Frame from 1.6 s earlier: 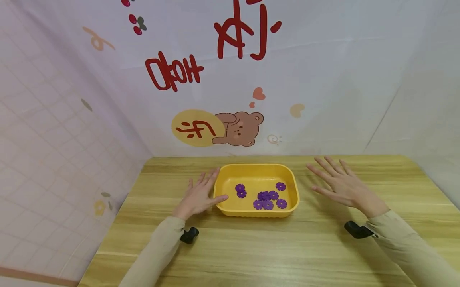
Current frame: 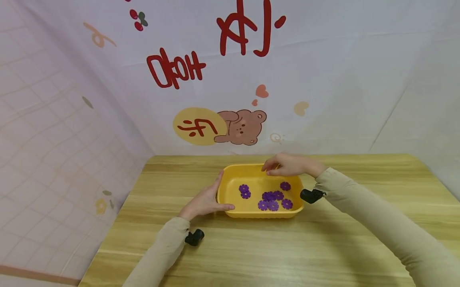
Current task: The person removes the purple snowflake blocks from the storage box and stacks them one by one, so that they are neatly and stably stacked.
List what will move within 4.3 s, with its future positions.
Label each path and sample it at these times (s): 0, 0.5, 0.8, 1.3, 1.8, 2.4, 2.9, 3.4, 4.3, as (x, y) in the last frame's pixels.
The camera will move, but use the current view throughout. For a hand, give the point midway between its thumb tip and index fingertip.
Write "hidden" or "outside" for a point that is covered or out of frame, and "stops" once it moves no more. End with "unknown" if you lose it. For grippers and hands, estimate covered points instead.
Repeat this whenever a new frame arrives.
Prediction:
purple snowflake block: (244, 189) (244, 189) (244, 189) (244, 189) (246, 192) (244, 189) (245, 186) (252, 182) (276, 179)
right hand: (265, 174) (249, 183) (246, 186) (246, 188) (245, 194) (243, 193) (244, 190) (251, 185) (276, 181)

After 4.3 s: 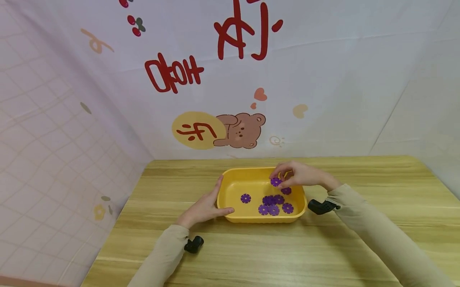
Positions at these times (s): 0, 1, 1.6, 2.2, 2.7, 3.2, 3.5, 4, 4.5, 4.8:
purple snowflake block: (276, 182) (303, 179) (315, 186) (321, 189) stops
right hand: (276, 184) (303, 182) (315, 189) (321, 191) (323, 188) (319, 180) (310, 179) (297, 178) (282, 189) (275, 199)

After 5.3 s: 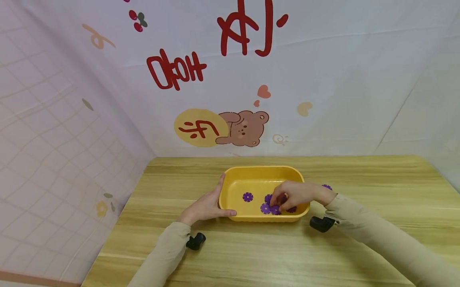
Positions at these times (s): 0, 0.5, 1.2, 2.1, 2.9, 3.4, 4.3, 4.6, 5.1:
purple snowflake block: (275, 210) (264, 211) (262, 209) (271, 199) (296, 186) (307, 183) (323, 186) stops
right hand: (277, 210) (264, 218) (262, 213) (273, 202) (298, 189) (308, 185) (324, 188) (326, 189) (327, 191)

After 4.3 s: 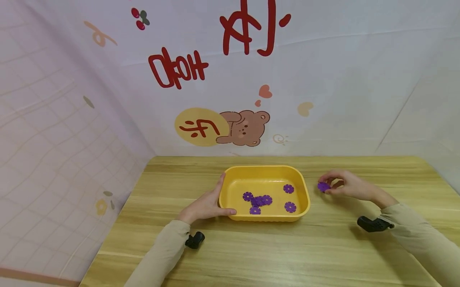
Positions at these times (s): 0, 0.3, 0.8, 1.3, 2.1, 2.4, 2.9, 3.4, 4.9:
right hand: (324, 188) (326, 189) (328, 191) (328, 191) (326, 188) (320, 183) (304, 181) (281, 191) (263, 203)

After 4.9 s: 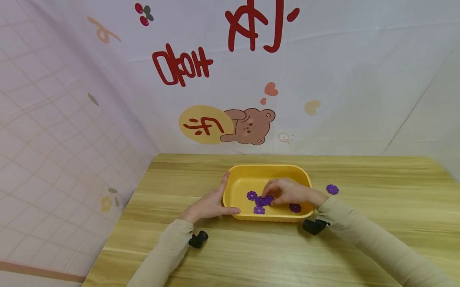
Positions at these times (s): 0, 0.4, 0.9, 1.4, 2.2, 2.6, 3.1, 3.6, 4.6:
purple snowflake block: (269, 200) (267, 201) (264, 198) (267, 193) (282, 185) (295, 179) (309, 175) (324, 176) (332, 187)
right hand: (267, 203) (266, 205) (263, 201) (266, 196) (283, 189) (296, 183) (310, 179) (325, 178) (333, 190)

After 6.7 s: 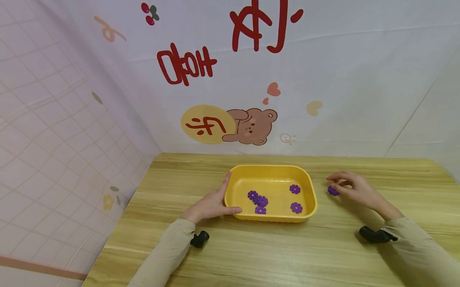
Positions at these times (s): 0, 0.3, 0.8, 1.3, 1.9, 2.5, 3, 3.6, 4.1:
right hand: (333, 184) (327, 180) (315, 178) (300, 182) (280, 189) (265, 196) (262, 202) stops

